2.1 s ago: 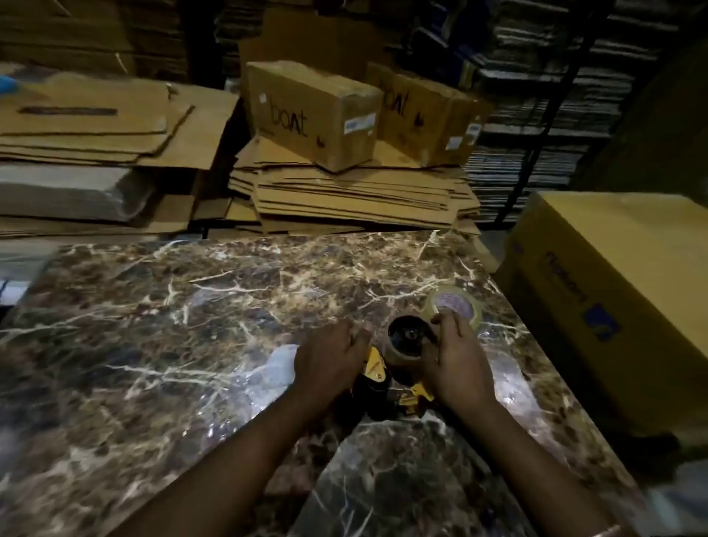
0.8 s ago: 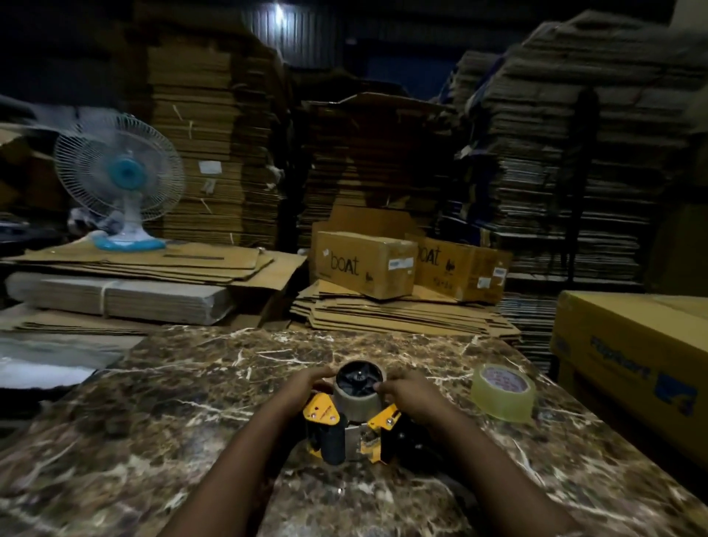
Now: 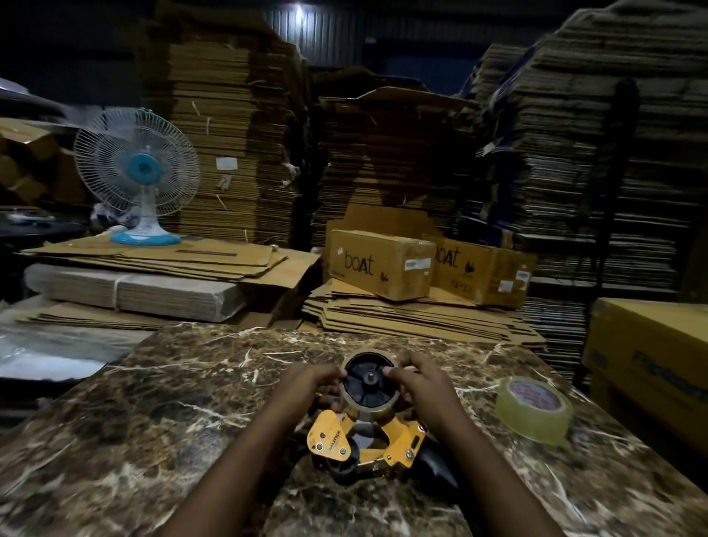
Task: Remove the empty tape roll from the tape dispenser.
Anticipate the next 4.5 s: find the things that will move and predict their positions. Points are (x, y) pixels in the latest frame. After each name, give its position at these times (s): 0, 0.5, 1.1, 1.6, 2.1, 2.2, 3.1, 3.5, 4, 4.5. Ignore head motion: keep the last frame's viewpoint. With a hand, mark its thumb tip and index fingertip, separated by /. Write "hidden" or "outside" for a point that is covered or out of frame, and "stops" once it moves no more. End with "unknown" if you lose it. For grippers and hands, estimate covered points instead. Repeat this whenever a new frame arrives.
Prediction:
yellow and black tape dispenser: (387, 447) (389, 463) (391, 466) (388, 468) (384, 467) (383, 466) (379, 472) stops
empty cardboard tape roll: (370, 385) (368, 408) (368, 413) (366, 418) (363, 415) (363, 413) (362, 407) (362, 404) (366, 399) (366, 398)
left hand: (341, 376)/(343, 387) (356, 389)/(348, 394) (359, 394)/(342, 399) (354, 397)/(340, 398) (352, 400)/(340, 401) (352, 401)/(342, 403) (301, 346)/(333, 403) (300, 339)/(321, 372) (302, 335)/(334, 393) (303, 337)/(329, 380)
right hand: (386, 370)/(393, 376) (373, 389)/(393, 404) (376, 397)/(392, 408) (373, 400)/(389, 412) (371, 403)/(389, 407) (371, 405)/(394, 407) (358, 435)/(372, 372) (358, 420)/(374, 364) (360, 414)/(378, 362) (359, 414)/(380, 360)

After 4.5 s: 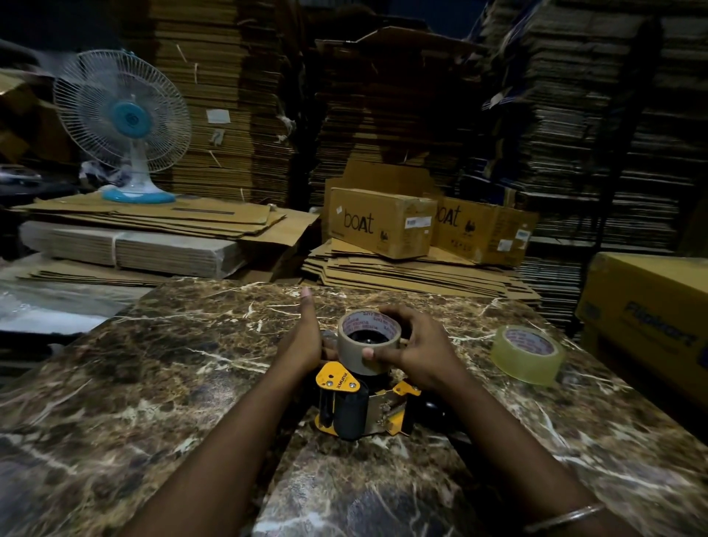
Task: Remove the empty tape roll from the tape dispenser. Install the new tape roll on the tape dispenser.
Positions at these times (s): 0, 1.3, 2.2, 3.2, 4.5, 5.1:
yellow and black tape dispenser: (382, 405) (380, 405) (382, 398) (383, 412) (366, 415) (375, 401)
empty cardboard tape roll: (368, 341) (370, 316) (404, 323) (410, 325) stops
left hand: (307, 283)/(332, 325) (312, 292)/(340, 349) (304, 300)/(336, 350) (322, 317)/(315, 349) (358, 346)/(354, 344) (508, 313)/(501, 324)
right hand: (362, 355)/(382, 307) (371, 330)/(388, 291) (398, 328)/(423, 308) (394, 390)/(398, 392) (385, 380)/(385, 393) (543, 362)/(551, 342)

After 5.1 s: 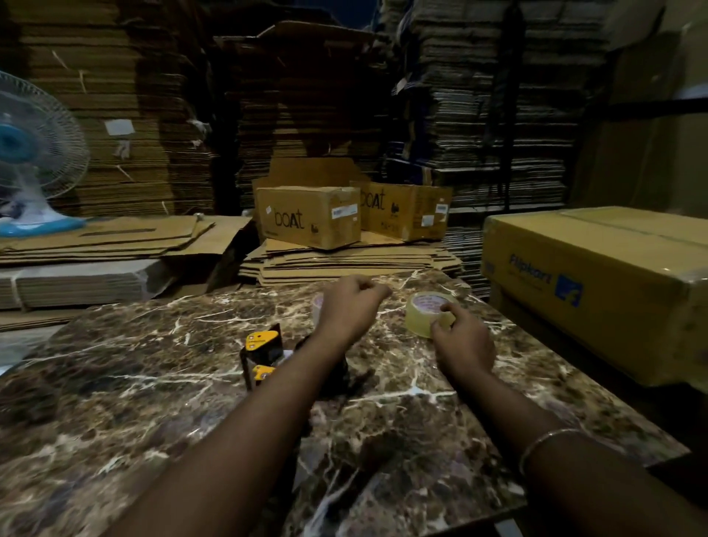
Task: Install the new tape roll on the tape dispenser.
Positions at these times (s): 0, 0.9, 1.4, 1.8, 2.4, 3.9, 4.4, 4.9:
full roll of clear yellowish tape: (429, 314) (432, 298) (396, 306) (387, 318) (404, 311) (358, 325) (328, 327) (320, 335)
left hand: (389, 284)/(388, 294) (386, 318)/(395, 332) (362, 303)/(374, 309) (371, 319)/(371, 314) (387, 318)/(414, 320) (311, 306)/(314, 306) (268, 322)/(271, 316) (271, 301)/(284, 305)
right hand: (437, 318)/(444, 301) (431, 309)/(442, 299) (403, 336)/(407, 313) (408, 320)/(415, 290) (402, 311)/(409, 293) (349, 344)/(373, 292) (313, 347)/(351, 289) (306, 353)/(344, 294)

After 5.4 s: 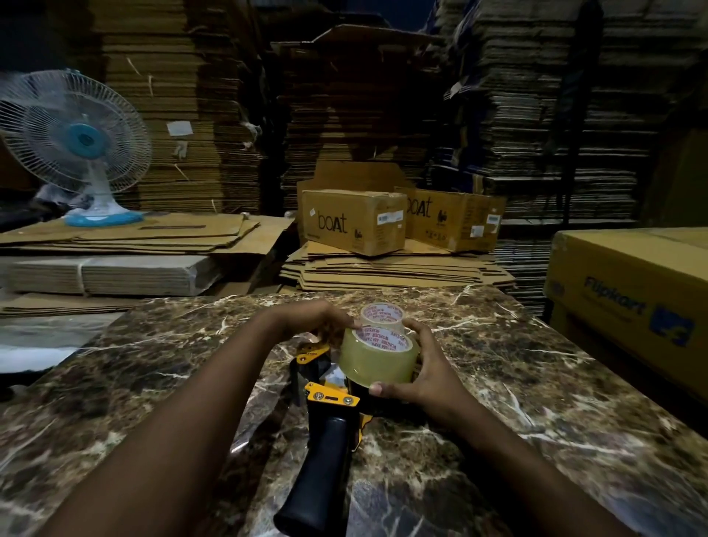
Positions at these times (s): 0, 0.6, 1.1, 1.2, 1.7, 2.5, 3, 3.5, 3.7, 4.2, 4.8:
full roll of clear yellowish tape: (378, 354) (376, 355) (372, 357) (373, 357) (372, 360) (372, 368) (372, 365) (379, 373) (369, 376) stops
left hand: (361, 327)/(352, 341) (354, 334)/(337, 349) (346, 336)/(332, 344) (344, 339)/(331, 344) (344, 340)/(336, 349) (337, 352)/(343, 359) (344, 347)/(338, 355) (353, 344)/(349, 358) (334, 361)/(341, 371) stops
right hand: (368, 399)/(395, 321) (381, 396)/(390, 332) (376, 394)/(383, 330) (376, 395)/(382, 334) (379, 399)/(386, 331) (377, 398)/(386, 337) (376, 395)/(387, 340) (382, 403)/(402, 363) (375, 410)/(388, 359) (379, 422)/(391, 350) (380, 403)/(390, 358)

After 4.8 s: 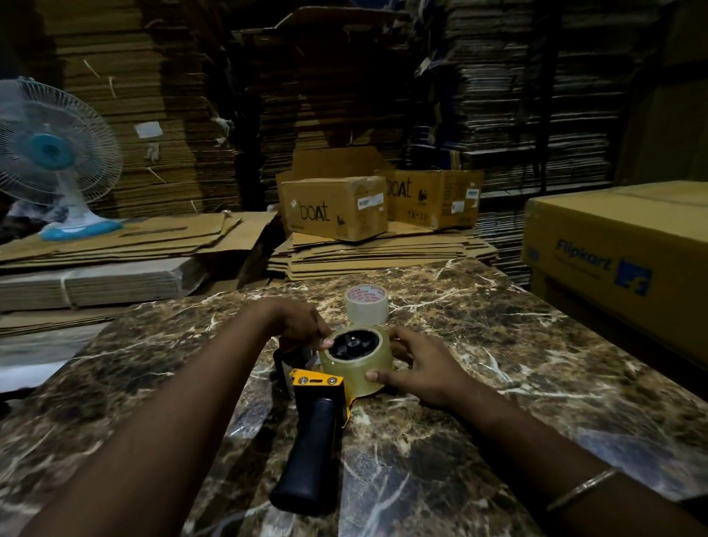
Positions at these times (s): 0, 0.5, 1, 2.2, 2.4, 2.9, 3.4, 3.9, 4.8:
yellow and black tape dispenser: (320, 393) (320, 392) (322, 392) (307, 418) (313, 392) (317, 391) (318, 392) (319, 393) (306, 399)
full roll of clear yellowish tape: (356, 358) (357, 356) (356, 358) (366, 354) (361, 355) (349, 357) (355, 357) (355, 358) (356, 373)
left hand: (326, 344)/(326, 353) (330, 344)/(338, 336) (293, 312)/(305, 305) (284, 339)/(293, 341) (283, 338)/(289, 331) (303, 359)/(310, 339) (299, 360)/(320, 343) (307, 365)/(313, 363) (277, 389)/(273, 400)
right hand: (365, 376)/(373, 334) (366, 376)/(371, 334) (371, 359)/(380, 310) (281, 376)/(280, 381) (302, 334)/(303, 331) (331, 359)/(331, 319) (352, 367)/(339, 323) (347, 364)/(344, 326) (273, 405)/(276, 317)

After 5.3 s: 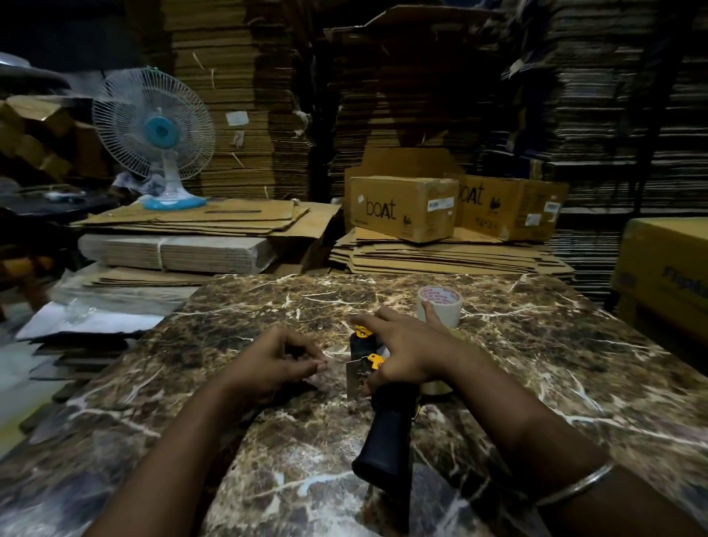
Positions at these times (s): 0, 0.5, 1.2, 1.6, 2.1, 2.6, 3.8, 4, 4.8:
full roll of clear yellowish tape: (436, 379) (440, 351) (440, 353) (442, 352) (443, 351) (439, 349) (428, 354) (429, 355) (438, 357)
left hand: (326, 365)/(325, 367) (334, 363)/(324, 362) (329, 370)/(329, 366) (326, 370)/(323, 373) (315, 359)/(317, 357) (334, 341)/(337, 344) (340, 345)/(340, 337) (330, 353)/(328, 352) (330, 349)/(332, 349)
right hand: (359, 381)/(351, 313) (340, 379)/(348, 323) (338, 377)/(350, 330) (338, 374)/(350, 332) (336, 374)/(351, 338) (338, 374)/(348, 324) (404, 383)/(422, 388) (399, 389)/(417, 400) (357, 347)/(364, 345)

